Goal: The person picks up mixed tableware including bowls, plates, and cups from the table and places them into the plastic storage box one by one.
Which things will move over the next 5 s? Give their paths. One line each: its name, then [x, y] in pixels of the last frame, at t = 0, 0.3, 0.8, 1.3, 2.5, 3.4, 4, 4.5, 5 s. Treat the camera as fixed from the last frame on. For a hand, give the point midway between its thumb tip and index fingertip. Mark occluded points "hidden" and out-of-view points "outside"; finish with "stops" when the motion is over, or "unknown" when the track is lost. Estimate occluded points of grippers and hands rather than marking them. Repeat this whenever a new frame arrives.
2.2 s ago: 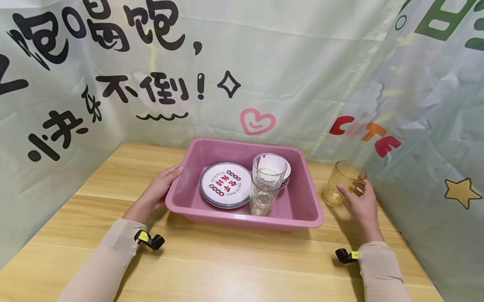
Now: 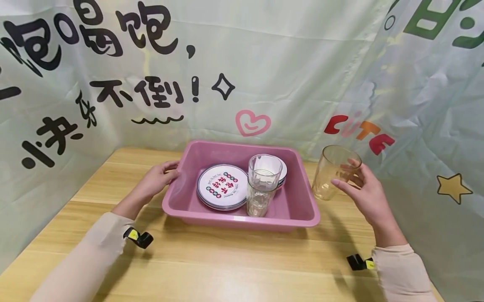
amber transparent cup: [335, 172] [336, 166] [329, 151] [319, 139] [279, 131] [271, 147] [269, 157] [267, 163] [267, 164]
left hand: [184, 166] [189, 157] [216, 144] [243, 131] [277, 117] [272, 132] [270, 143] [268, 150] [267, 152]
right hand: [345, 170] [347, 164] [340, 148] [329, 135] [290, 125] [280, 141] [279, 148] [277, 153] [275, 156]

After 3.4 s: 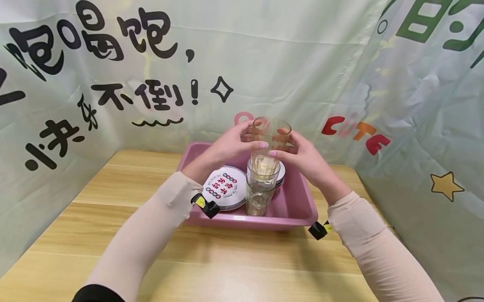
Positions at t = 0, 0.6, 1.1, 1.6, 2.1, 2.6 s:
amber transparent cup: [268, 148] [267, 157] [265, 163] stops
left hand: [269, 133] [268, 144] [266, 151] [265, 153] [261, 153] [246, 160]
right hand: [277, 141] [276, 148] [274, 154] [273, 156] [278, 157] [290, 163]

